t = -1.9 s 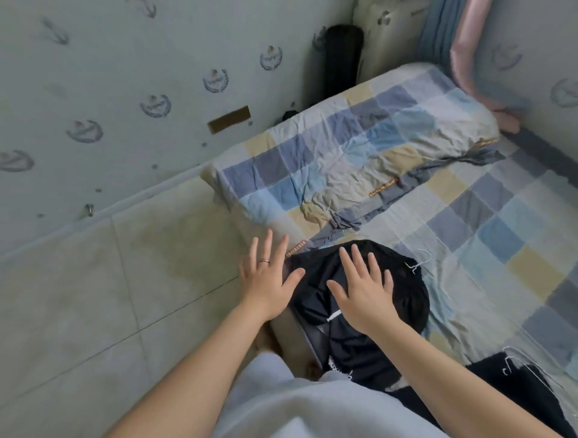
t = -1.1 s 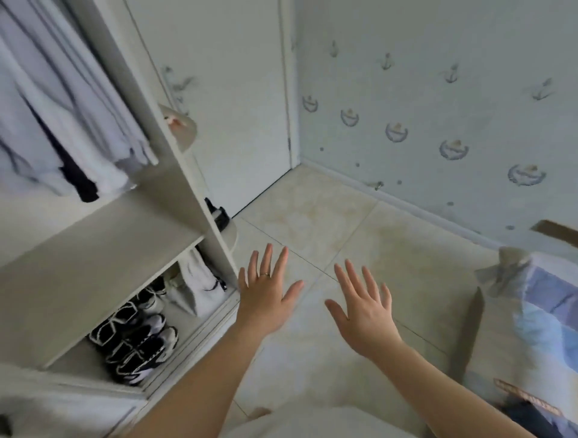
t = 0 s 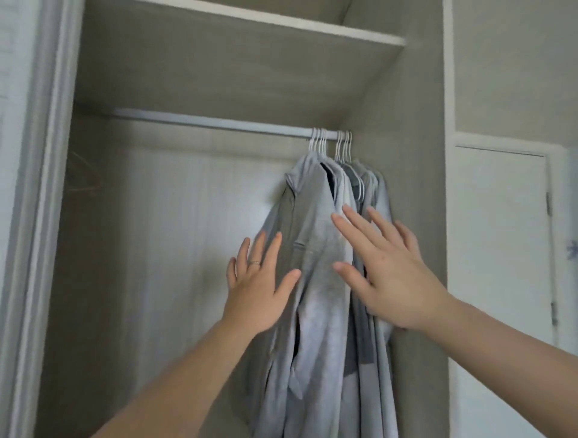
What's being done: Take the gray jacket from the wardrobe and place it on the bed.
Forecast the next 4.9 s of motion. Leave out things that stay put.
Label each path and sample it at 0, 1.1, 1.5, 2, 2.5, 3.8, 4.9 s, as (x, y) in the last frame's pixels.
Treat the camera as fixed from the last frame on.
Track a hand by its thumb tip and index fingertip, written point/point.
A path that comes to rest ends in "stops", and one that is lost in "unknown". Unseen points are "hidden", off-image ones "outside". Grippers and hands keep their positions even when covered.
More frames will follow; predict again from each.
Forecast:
gray zip jacket on a hanger: (305, 303) (340, 242) (340, 241) (333, 230) (359, 229) hidden hidden
left hand: (294, 268)/(276, 231) (302, 174)/(300, 173) (299, 175)/(296, 172) (287, 162)/(276, 158) (290, 147)/(288, 130) unknown
right hand: (337, 261)/(335, 213) (320, 164)/(319, 168) (314, 162)/(313, 166) (307, 146)/(315, 147) (351, 120)/(364, 121) unknown

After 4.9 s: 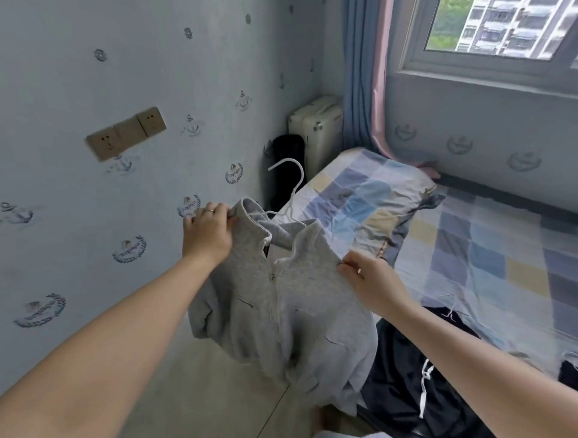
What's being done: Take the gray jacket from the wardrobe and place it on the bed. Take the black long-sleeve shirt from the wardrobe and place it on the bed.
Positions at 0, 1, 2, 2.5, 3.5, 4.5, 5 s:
gray zip jacket on a hanger: (287, 312) (305, 284) (313, 302) (313, 302) (313, 302) hidden hidden
left hand: (228, 216)/(225, 216) (299, 213)/(297, 214) (317, 242)/(316, 231) (321, 243)/(327, 230) outside unknown
right hand: (342, 266)/(345, 272) (360, 238)/(359, 240) (347, 257)/(356, 251) (341, 261)/(362, 257) outside unknown

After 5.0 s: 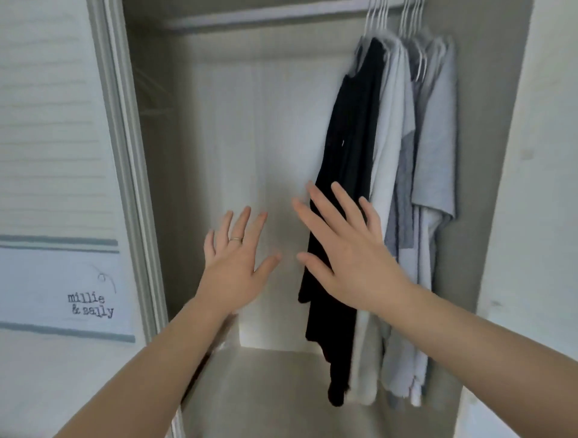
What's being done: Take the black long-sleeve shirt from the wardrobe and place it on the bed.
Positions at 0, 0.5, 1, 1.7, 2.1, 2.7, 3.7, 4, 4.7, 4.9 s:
black long-sleeve shirt on a hanger: (345, 176) (345, 176) (345, 176) (351, 143) (351, 137) (359, 132) hidden hidden hidden hidden
left hand: (278, 249)/(262, 210) (310, 140)/(299, 111) (330, 107)/(322, 89) (351, 102)/(345, 96) (349, 89)/(340, 88) (357, 58)/(342, 44) unknown
right hand: (302, 252)/(300, 202) (332, 80)/(333, 36) (359, 50)/(365, 28) (377, 45)/(373, 50) (365, 30)/(372, 35) outside unknown

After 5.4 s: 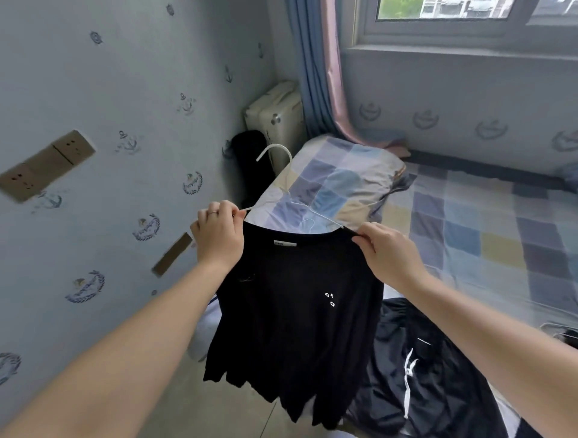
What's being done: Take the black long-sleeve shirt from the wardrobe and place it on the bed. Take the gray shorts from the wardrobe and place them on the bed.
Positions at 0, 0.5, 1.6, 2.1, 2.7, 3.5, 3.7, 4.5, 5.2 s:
black long-sleeve shirt on a hanger: (294, 316) (291, 281) (295, 288) stops
left hand: (238, 210)/(234, 216) (271, 213)/(267, 219) (287, 244)/(284, 236) (294, 247)/(299, 231) (393, 396)/(420, 364) unknown
right hand: (357, 234)/(360, 241) (353, 234)/(352, 238) (319, 254)/(328, 246) (317, 260)/(336, 251) outside unknown

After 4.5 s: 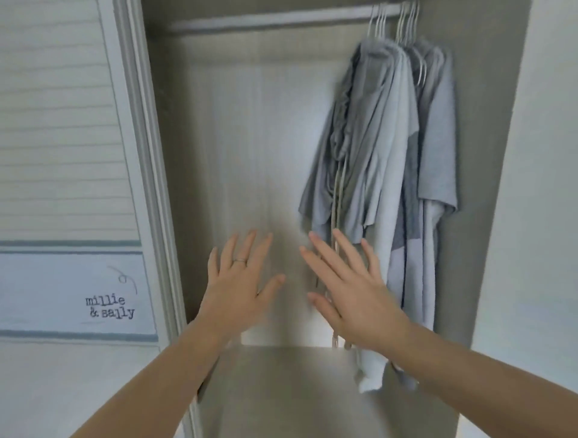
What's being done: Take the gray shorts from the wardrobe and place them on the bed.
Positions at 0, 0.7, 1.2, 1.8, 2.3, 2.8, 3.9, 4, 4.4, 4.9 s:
gray drawstring shorts on a hanger: (348, 149) (348, 149) (351, 142) (367, 126) (363, 117) (399, 126) hidden hidden hidden hidden
left hand: (280, 275)/(268, 233) (323, 132)/(313, 108) (344, 98)/(333, 83) (357, 85)/(350, 79) (348, 72)/(337, 61) (371, 48)/(373, 51) unknown
right hand: (309, 292)/(304, 248) (350, 99)/(352, 66) (367, 75)/(369, 58) (381, 52)/(380, 56) (376, 33)/(381, 33) (442, 20)/(457, 20) unknown

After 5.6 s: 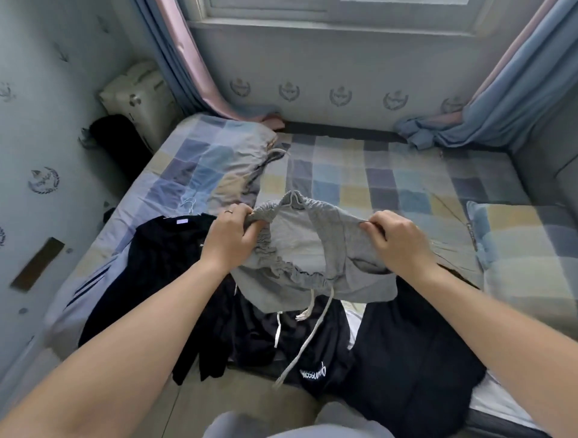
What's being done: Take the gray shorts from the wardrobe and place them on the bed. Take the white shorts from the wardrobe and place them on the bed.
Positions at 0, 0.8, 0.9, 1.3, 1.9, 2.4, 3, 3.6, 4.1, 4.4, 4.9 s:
gray drawstring shorts on a hanger: (312, 257) (295, 296) (293, 296) (295, 299) (287, 292) (287, 292) (287, 292) hidden hidden hidden hidden
left hand: (260, 220)/(252, 223) (272, 264)/(263, 266) (272, 261)/(264, 264) (276, 254)/(271, 252) (266, 266)/(258, 250) (245, 294)/(223, 278) outside unknown
right hand: (364, 222)/(369, 230) (328, 276)/(332, 286) (325, 273)/(327, 281) (324, 260)/(326, 263) (301, 269)/(307, 263) (279, 284)/(276, 264) outside/(162, 422) unknown

